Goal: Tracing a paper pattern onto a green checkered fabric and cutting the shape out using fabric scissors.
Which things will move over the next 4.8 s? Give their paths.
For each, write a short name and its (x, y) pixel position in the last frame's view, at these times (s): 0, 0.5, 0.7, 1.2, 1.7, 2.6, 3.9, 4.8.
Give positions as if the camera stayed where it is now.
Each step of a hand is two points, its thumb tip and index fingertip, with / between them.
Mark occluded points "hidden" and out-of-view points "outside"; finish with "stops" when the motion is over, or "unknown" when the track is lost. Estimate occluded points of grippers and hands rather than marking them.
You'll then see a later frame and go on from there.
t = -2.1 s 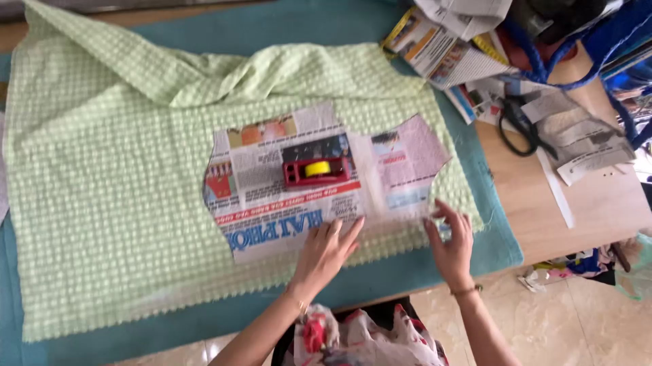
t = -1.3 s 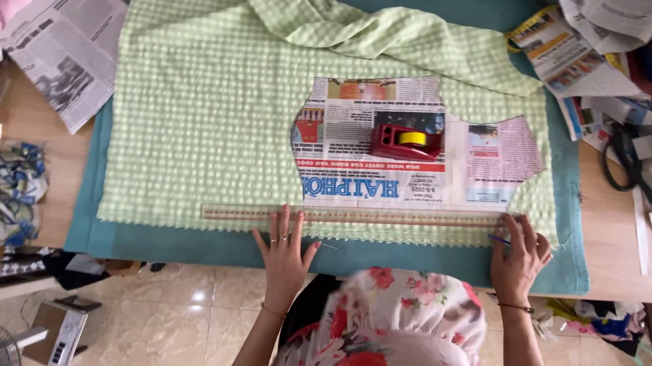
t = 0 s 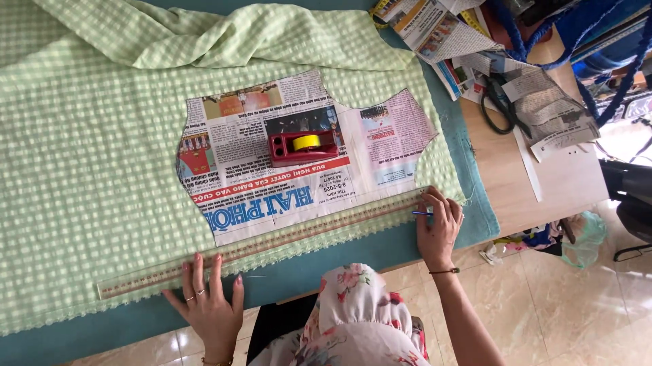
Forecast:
long clear ruler: (267, 243) (280, 239) (283, 238) (279, 241) (284, 238) (277, 250) (266, 246) (283, 239)
thin blue pen: (428, 215) (414, 209) (310, 223) (238, 240) (303, 225) (442, 198) (376, 206) (250, 232)
left hand: (238, 278)/(218, 258) (239, 272)/(219, 254) (240, 272)/(220, 251) (280, 267)/(255, 249) (325, 259)/(297, 232) (376, 256)/(366, 217) (373, 269)/(352, 223) (341, 273)/(322, 234)
right hand: (421, 207)/(425, 196) (412, 203)/(401, 192) (306, 222)/(299, 221) (233, 245)/(233, 242) (297, 231)/(300, 228) (432, 196)/(434, 198) (371, 210)/(372, 205) (248, 239)/(248, 233)

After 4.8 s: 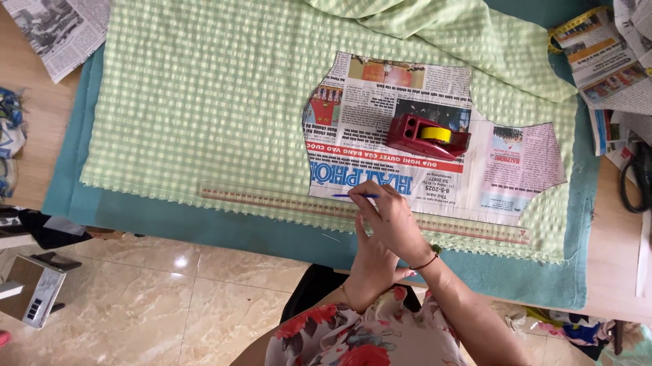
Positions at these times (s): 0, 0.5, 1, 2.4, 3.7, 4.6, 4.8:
long clear ruler: (364, 215) (358, 215) (361, 214) (360, 220) (366, 220) (375, 224) (373, 222)
thin blue pen: (357, 196) (363, 202) (335, 200) (489, 223) (556, 268) (550, 272) (550, 274)
left hand: (410, 269)/(405, 225) (408, 274)/(405, 226) (409, 263)/(411, 224) (437, 269)/(439, 225) (332, 243)/(310, 213) stops
right hand: (354, 202)/(353, 197) (363, 203)/(363, 202) (332, 202)/(332, 199) (487, 222)/(488, 223) (526, 249)/(543, 232) (528, 254)/(535, 244) (528, 254)/(534, 243)

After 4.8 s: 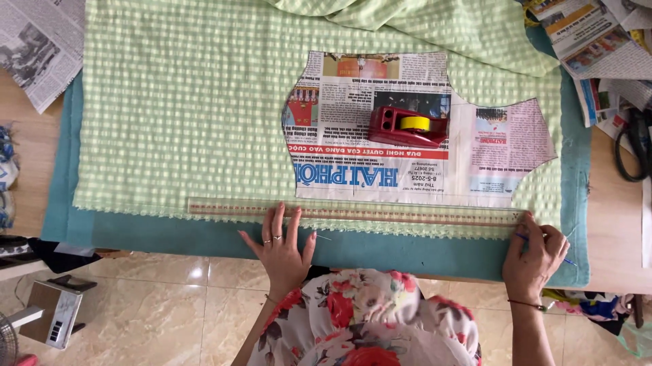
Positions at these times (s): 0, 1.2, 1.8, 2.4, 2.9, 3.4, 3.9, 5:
thin blue pen: (544, 249) (542, 243) (542, 244) (544, 242) (542, 241) (523, 236) (310, 225) (352, 241)
left hand: (312, 232)/(296, 210) (311, 231)/(297, 209) (313, 231)/(299, 210) (313, 231)/(300, 210) (312, 229)/(298, 208) (297, 210)/(298, 198) (326, 190)/(355, 202) (390, 198)/(397, 202)
right hand: (520, 230)/(525, 219) (519, 228)/(525, 212) (520, 227)/(526, 212) (521, 224)/(527, 211) (519, 224)/(525, 212) (534, 234)/(534, 219) (315, 240)/(312, 231) (350, 249)/(349, 240)

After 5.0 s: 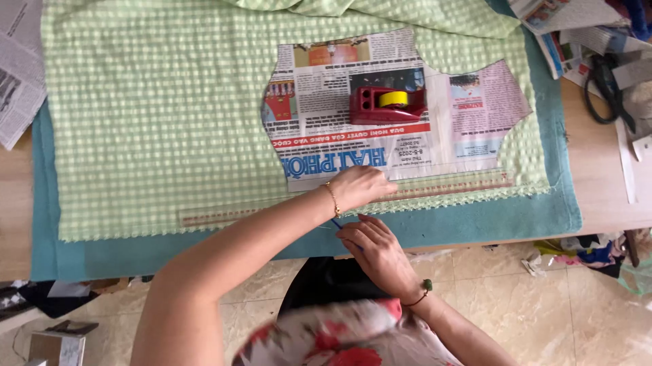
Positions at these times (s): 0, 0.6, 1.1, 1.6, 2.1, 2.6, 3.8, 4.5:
long clear ruler: (346, 199) (337, 200) (336, 204) (341, 202) (339, 204) (349, 207) (287, 238) (183, 201)
thin blue pen: (346, 234) (454, 217) (533, 196) (444, 225) (567, 200) (573, 200) (413, 237) (368, 253)
left hand: (377, 187)/(385, 190) (410, 184)/(409, 189) (430, 178)/(468, 179) (436, 179)/(473, 181) (435, 180)/(474, 182) (431, 200)/(450, 181) (320, 247)/(281, 230) (197, 206)/(182, 187)
right hand: (346, 242)/(343, 234) (457, 223)/(453, 215) (541, 196)/(535, 192) (437, 231)/(440, 223) (577, 198)/(569, 197) (579, 192)/(565, 187) (383, 245)/(391, 241) (353, 241)/(343, 233)

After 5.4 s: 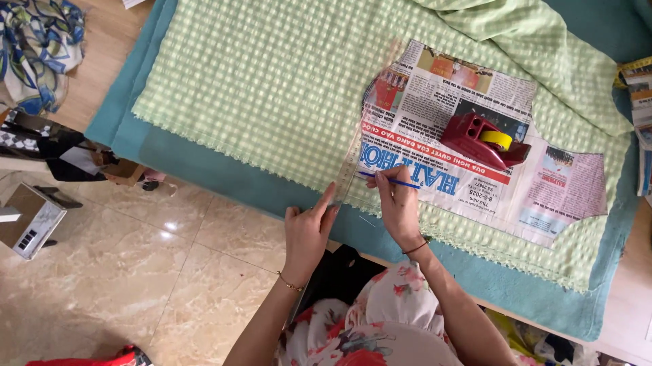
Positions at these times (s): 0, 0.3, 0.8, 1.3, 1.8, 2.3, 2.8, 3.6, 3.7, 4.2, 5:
long clear ruler: (341, 183) (340, 183) (339, 183) (339, 184) (338, 184) (339, 183) (340, 183) (277, 152) (282, 152) (308, 170) (324, 159)
thin blue pen: (389, 180) (384, 180) (382, 177) (380, 184) (378, 183) (370, 196) (375, 194) (441, 285) (434, 287) (419, 227) (401, 170)
left hand: (335, 209)/(333, 183) (335, 208)/(333, 184) (332, 207)/(330, 185) (333, 207)/(329, 185) (333, 207)/(329, 184) (333, 206)/(330, 182) (334, 206)/(330, 183) (286, 163)/(278, 137) (290, 160)/(283, 133) (315, 177)/(310, 150) (415, 230)/(387, 196)
right hand: (379, 175)/(381, 178) (375, 174)/(376, 178) (372, 172)/(375, 176) (370, 178)/(371, 181) (369, 177)/(372, 181) (361, 190)/(364, 193) (367, 185)/(369, 186) (434, 274)/(434, 268) (427, 276)/(427, 270) (402, 217)/(402, 214) (389, 170)/(391, 170)

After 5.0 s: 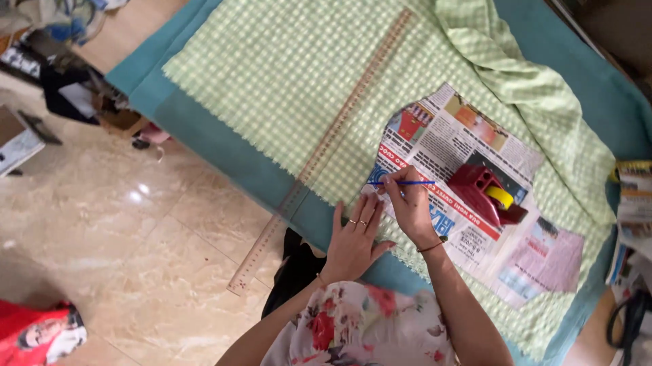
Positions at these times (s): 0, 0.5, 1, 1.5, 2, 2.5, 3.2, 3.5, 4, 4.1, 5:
thin blue pen: (400, 183) (407, 189) (405, 193) (413, 186) (422, 172) (425, 158) (429, 143) (435, 133) stops
left hand: (394, 244)/(379, 203) (403, 248)/(388, 206) (405, 249)/(391, 207) (406, 247)/(391, 207) (408, 245)/(392, 205) (407, 244)/(391, 204) (407, 242)/(391, 204) (406, 242)/(392, 204) (405, 241)/(391, 204) (405, 241)/(391, 204) (421, 172)/(412, 147)
right hand: (388, 179)/(390, 181) (394, 188)/(396, 185) (393, 192)/(395, 187) (398, 184)/(399, 181) (408, 167)/(410, 166) (412, 152)/(414, 153) (415, 141)/(420, 141) (420, 130)/(422, 130) stops

